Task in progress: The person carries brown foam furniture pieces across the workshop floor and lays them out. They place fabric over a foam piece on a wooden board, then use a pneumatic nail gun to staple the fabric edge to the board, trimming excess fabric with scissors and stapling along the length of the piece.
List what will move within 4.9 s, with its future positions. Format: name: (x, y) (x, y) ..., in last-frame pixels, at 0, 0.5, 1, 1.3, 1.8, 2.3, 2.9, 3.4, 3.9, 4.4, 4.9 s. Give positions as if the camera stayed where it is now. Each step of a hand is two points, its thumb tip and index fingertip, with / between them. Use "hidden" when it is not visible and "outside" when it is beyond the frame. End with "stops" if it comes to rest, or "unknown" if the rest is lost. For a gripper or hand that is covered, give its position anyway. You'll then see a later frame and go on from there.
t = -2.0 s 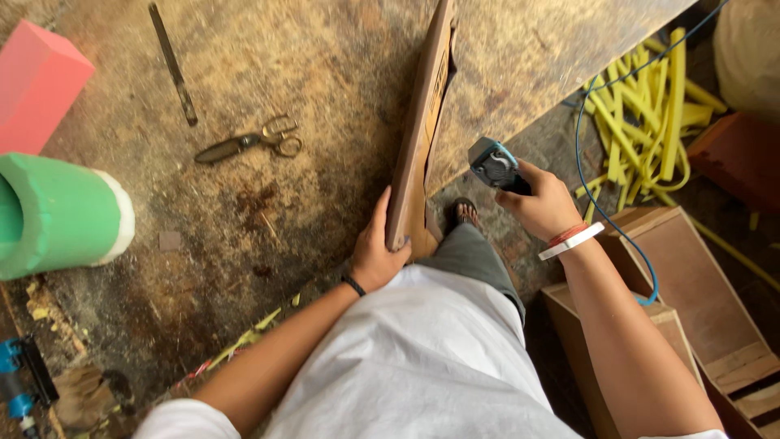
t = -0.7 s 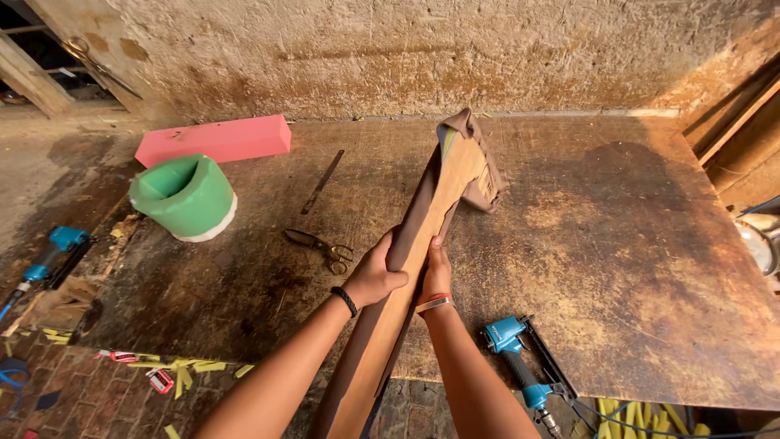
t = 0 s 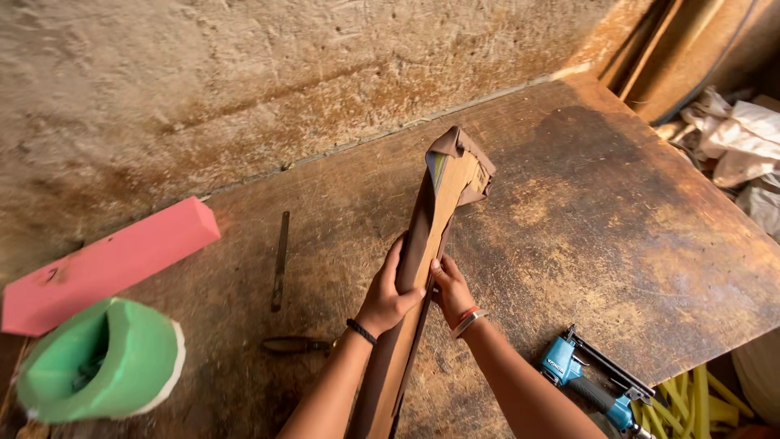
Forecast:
wooden panel with brown fabric cover: (412, 278) (417, 268) (414, 265) (410, 266) (416, 293) (421, 282) (409, 273) (415, 274) (446, 283) (430, 271) (426, 288)
blue pneumatic staple gun: (590, 382) (590, 382) (590, 382) (590, 382) (595, 383) (559, 342) (517, 176) (503, 221) (532, 298) (532, 298) (521, 301)
left hand: (421, 283)/(409, 230) (439, 137)/(466, 132) (443, 159)/(446, 132) (449, 168)/(448, 137) (451, 178)/(455, 141) (453, 180)/(453, 142) (444, 183)/(443, 143) (459, 210)/(444, 144) (463, 185)/(473, 161) (460, 193)/(452, 158) (455, 214)/(441, 158)
right hand: (435, 258)/(429, 251) (448, 180)/(462, 154) (454, 171)/(450, 176) (459, 170)/(454, 177) (518, 364)/(553, 346) (537, 360)/(556, 334) (487, 200)/(493, 178) (490, 245)/(499, 235) (489, 212)/(495, 230) (483, 197)/(472, 206) (486, 309)/(513, 281)

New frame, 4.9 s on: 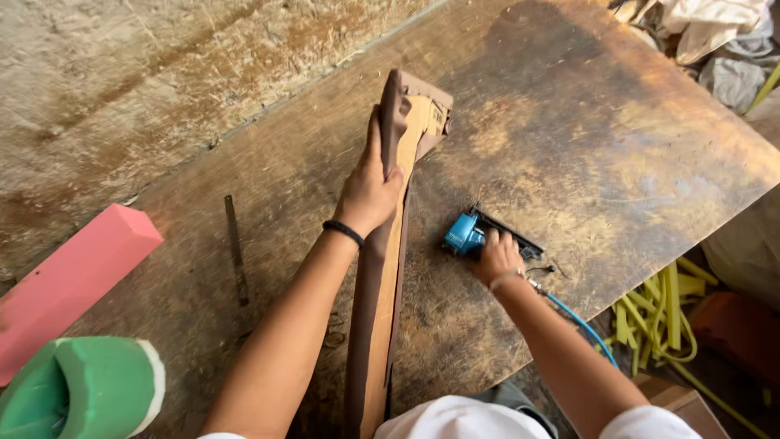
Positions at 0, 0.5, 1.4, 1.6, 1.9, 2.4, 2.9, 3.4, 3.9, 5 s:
wooden panel with brown fabric cover: (384, 254) (370, 242) (370, 244) (365, 244) (370, 244) (416, 251) (394, 246) (387, 246) (373, 251) (377, 256)
blue pneumatic staple gun: (487, 241) (465, 187) (439, 177) (436, 182) (463, 213) (505, 246) (505, 246) (498, 235) (457, 201) (435, 235)
left hand: (401, 167)/(371, 105) (391, 168)/(362, 106) (391, 179)/(356, 101) (387, 185)/(353, 103) (401, 180)/(359, 111) (410, 200)/(414, 160) (399, 229)/(374, 177) (398, 228)/(368, 173) (381, 225)/(351, 167) (387, 250)/(349, 169)
right hand: (455, 253)/(478, 219) (452, 203)/(453, 186) (431, 198)/(439, 181) (427, 203)/(437, 187) (455, 226)/(467, 205) (439, 202)/(434, 223) (424, 206)/(410, 216) (468, 251)/(491, 217) (442, 221)/(443, 187) (432, 254)/(441, 238)

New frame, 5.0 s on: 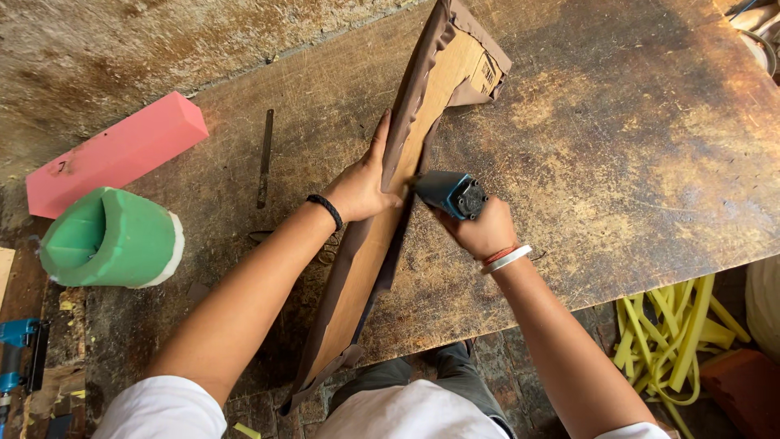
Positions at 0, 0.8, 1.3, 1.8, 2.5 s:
wooden panel with brown fabric cover: (389, 202) (440, 225) (432, 209) (400, 201) (387, 210)
blue pneumatic staple gun: (451, 199) (514, 247) (514, 247) (519, 223) (432, 218)
left hand: (401, 200)/(383, 110) (413, 224)/(436, 196) (429, 236)/(413, 182) (394, 218)/(377, 165) (388, 217)/(370, 158)
right hand: (444, 217)/(459, 207) (462, 230)/(448, 242) (454, 222)/(438, 224) (493, 232)/(522, 199) (424, 231)/(434, 207)

